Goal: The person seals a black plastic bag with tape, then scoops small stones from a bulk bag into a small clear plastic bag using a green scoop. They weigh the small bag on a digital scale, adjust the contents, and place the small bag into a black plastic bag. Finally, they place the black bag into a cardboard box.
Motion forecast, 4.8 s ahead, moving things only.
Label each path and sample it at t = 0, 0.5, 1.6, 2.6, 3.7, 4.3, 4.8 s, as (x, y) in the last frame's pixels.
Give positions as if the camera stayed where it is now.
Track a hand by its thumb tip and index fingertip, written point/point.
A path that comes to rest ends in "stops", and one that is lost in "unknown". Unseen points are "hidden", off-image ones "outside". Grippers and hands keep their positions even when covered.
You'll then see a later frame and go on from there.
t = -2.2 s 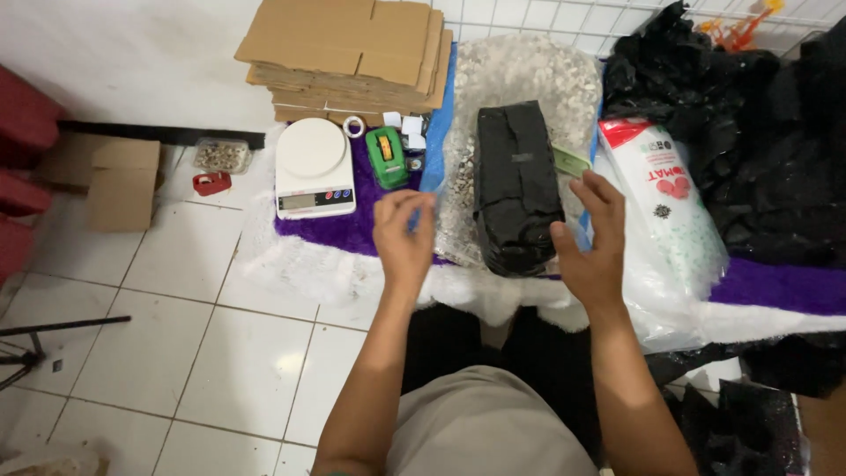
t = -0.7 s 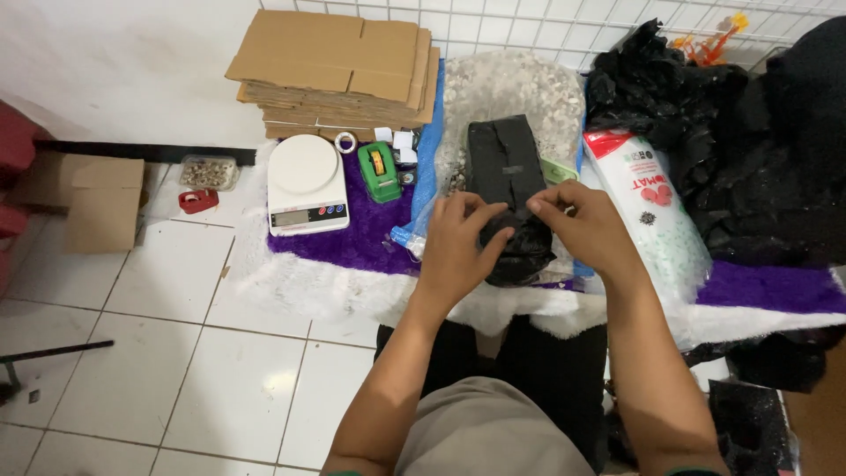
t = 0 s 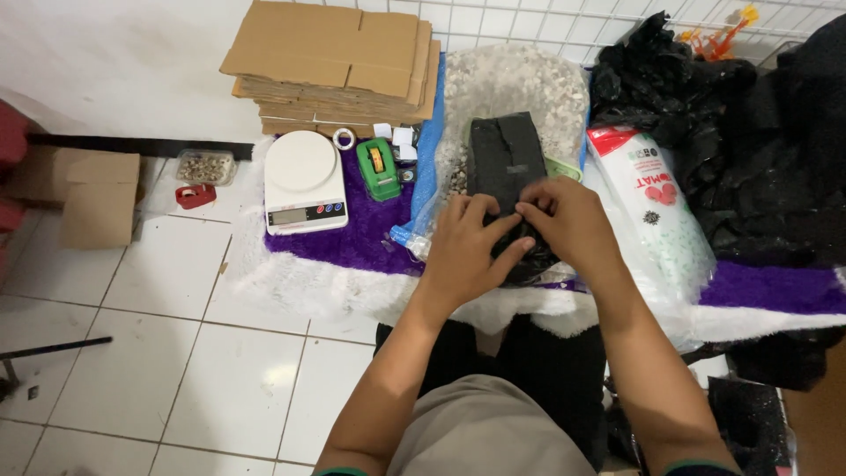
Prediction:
black plastic-wrapped package: (510, 192) (515, 195) (538, 203) (514, 218) (530, 203) (543, 207) (527, 216)
left hand: (529, 241)/(518, 224) (469, 225)/(479, 205) (519, 251)/(508, 202) (524, 203)/(468, 194) (539, 211)/(484, 167) (533, 214)/(494, 166) (487, 210)/(488, 182)
right hand: (520, 214)/(523, 202) (549, 189)/(552, 179) (575, 213)/(586, 188) (559, 241)/(562, 196) (546, 274)/(576, 227) (563, 236)/(592, 181) (558, 230)/(561, 201)

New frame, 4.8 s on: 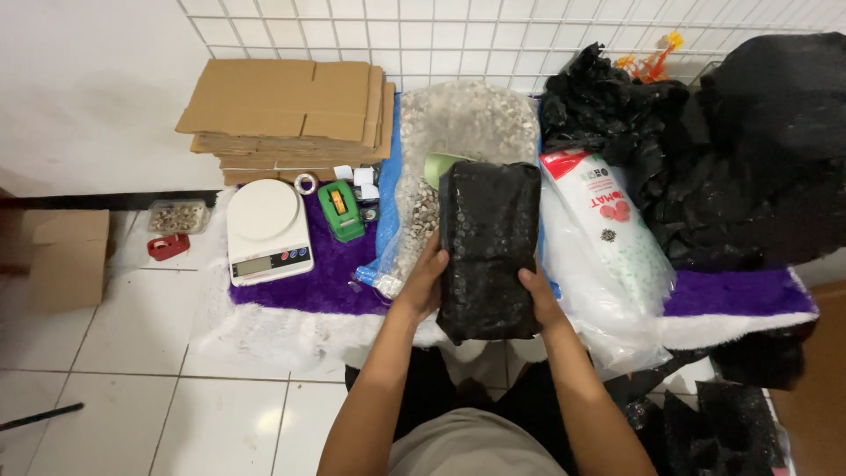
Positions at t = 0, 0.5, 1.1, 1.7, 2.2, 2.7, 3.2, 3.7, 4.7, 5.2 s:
black plastic-wrapped package: (489, 250) (494, 245) (500, 248) (504, 209) (735, 205) outside outside outside outside outside
left hand: (448, 249)/(450, 219) (463, 245)/(451, 214) (485, 266)/(451, 209) (510, 264)/(474, 225) (627, 249)/(584, 139) outside outside outside/(835, 24) (487, 216)/(482, 187) (483, 235)/(477, 207)
right hand: (520, 261)/(523, 231) (516, 238)/(537, 216) (518, 256)/(533, 228) (618, 287)/(594, 237) (828, 274)/outside outside outside outside (531, 208)/(539, 177) (483, 236)/(478, 214)

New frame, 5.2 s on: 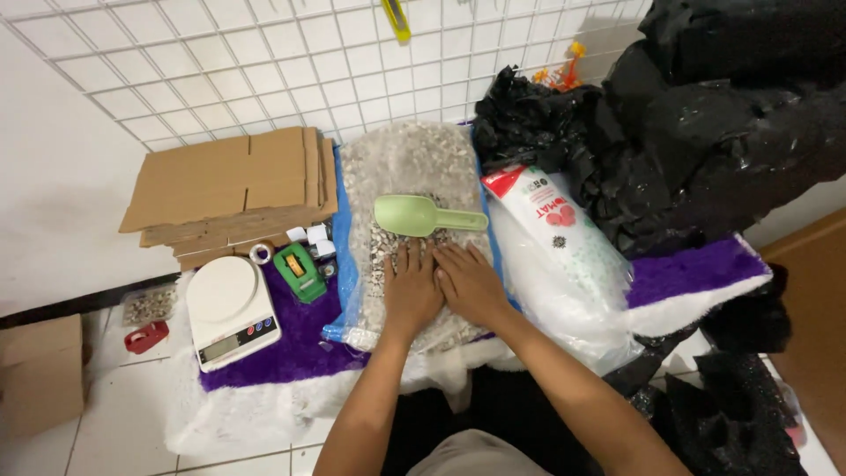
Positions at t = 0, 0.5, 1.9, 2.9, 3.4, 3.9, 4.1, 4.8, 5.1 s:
small clear plastic bag: hidden hidden (436, 258) (436, 266) (434, 273) (440, 270) (438, 278) (433, 275) (431, 260)
left hand: (439, 271)/(429, 243) (443, 268)/(427, 244) (433, 292)/(420, 280) (421, 304)/(400, 275) (405, 288)/(403, 278) (434, 305)/(431, 295) (420, 276)/(426, 281) (421, 282)/(421, 269) (406, 268)/(409, 253)
right hand: (439, 272)/(432, 250) (517, 276)/(525, 267) (469, 272)/(467, 265) (458, 279)/(455, 275) (438, 298)/(447, 275) (453, 294)/(447, 282) (460, 284)/(459, 274) (446, 271)/(450, 255) (433, 289)/(438, 271)

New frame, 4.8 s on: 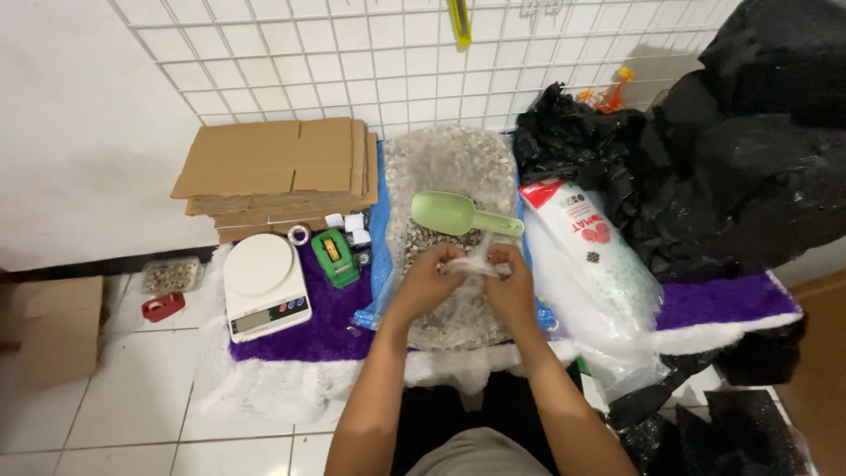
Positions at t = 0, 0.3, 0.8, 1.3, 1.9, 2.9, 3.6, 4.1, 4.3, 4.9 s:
small clear plastic bag: (472, 268) (472, 254) (473, 265) (464, 284) (476, 309) (476, 297) (472, 278) (473, 281) (464, 280) (471, 278)
left hand: (462, 274)/(462, 261) (450, 258)/(454, 244) (461, 272)/(468, 258) (450, 274)/(449, 268) (465, 313)/(466, 311) (446, 279)/(467, 274) (451, 294)/(438, 267) (460, 300)/(451, 265) (449, 296)/(437, 262) (454, 291)/(442, 256)
right hand: (484, 267)/(489, 251) (469, 283)/(476, 267) (491, 275)/(489, 270) (478, 298)/(471, 281) (493, 298)/(496, 306) (499, 305)/(488, 280) (498, 282)/(499, 264) (489, 280)/(488, 246) (478, 287)/(486, 258) (494, 277)/(502, 248)

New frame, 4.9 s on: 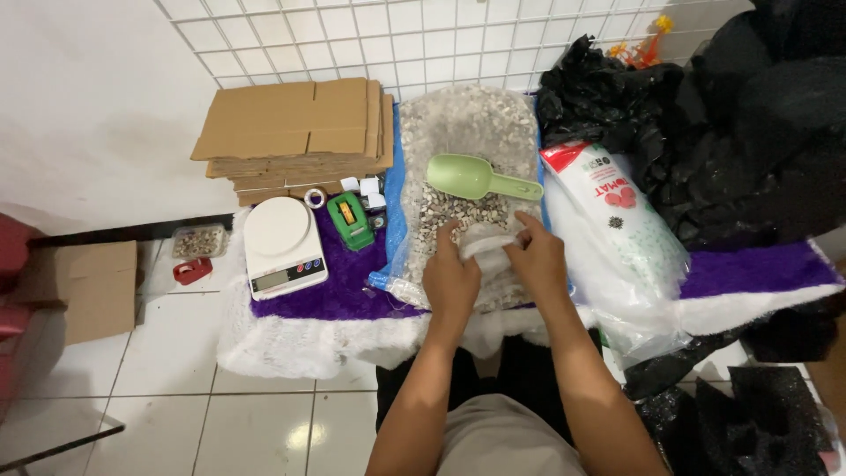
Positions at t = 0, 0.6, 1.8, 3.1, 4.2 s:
green plastic scoop: (473, 178) (473, 178) (473, 178) (512, 242) (525, 208)
small clear plastic bag: (486, 247) (467, 263) (456, 264) (405, 260) (413, 259)
left hand: (468, 261)/(457, 225) (434, 248)/(472, 234) (440, 250)/(454, 238) (366, 245)/(399, 227) (375, 239)/(408, 226)
right hand: (510, 246)/(519, 217) (468, 257)/(478, 215) (453, 243)/(440, 230) (546, 242)/(541, 230) (561, 223)/(552, 202)

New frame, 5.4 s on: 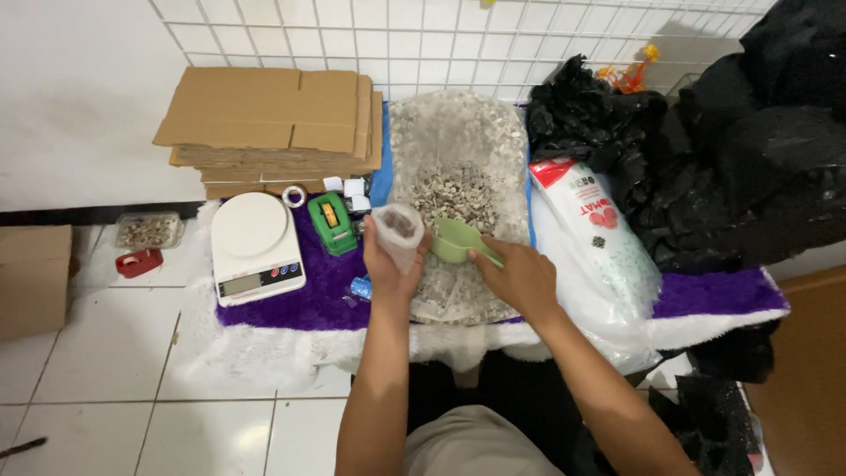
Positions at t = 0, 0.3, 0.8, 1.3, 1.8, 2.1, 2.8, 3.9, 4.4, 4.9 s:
green plastic scoop: (461, 242) (447, 216) (426, 181) (432, 183) (440, 175) (456, 173) (508, 199) (493, 198) stops
small clear plastic bag: (398, 233) (394, 240) (397, 240) (399, 235) (402, 234) (402, 231) (421, 234) stops
scoopful of small stones: hidden hidden (415, 175) (418, 174) (423, 170) (433, 169) (478, 194) (463, 201) (461, 205) (461, 211)
left hand: (362, 213)/(389, 213) (357, 216)/(383, 219) (361, 216)/(388, 219) (362, 215)/(392, 216) (365, 214)/(392, 215) (367, 214)/(397, 213) (391, 216)/(409, 212) (399, 212)/(407, 210) (401, 210)/(405, 211) (407, 211)/(407, 210)
right hand: (475, 255)/(481, 239) (452, 238)/(464, 221) (426, 192)/(444, 187) (451, 186)/(457, 185) (447, 163)/(437, 183) (493, 165)/(472, 164) (566, 186)/(537, 184) (551, 172)/(518, 178) (539, 165)/(511, 175) (535, 162)/(508, 174)

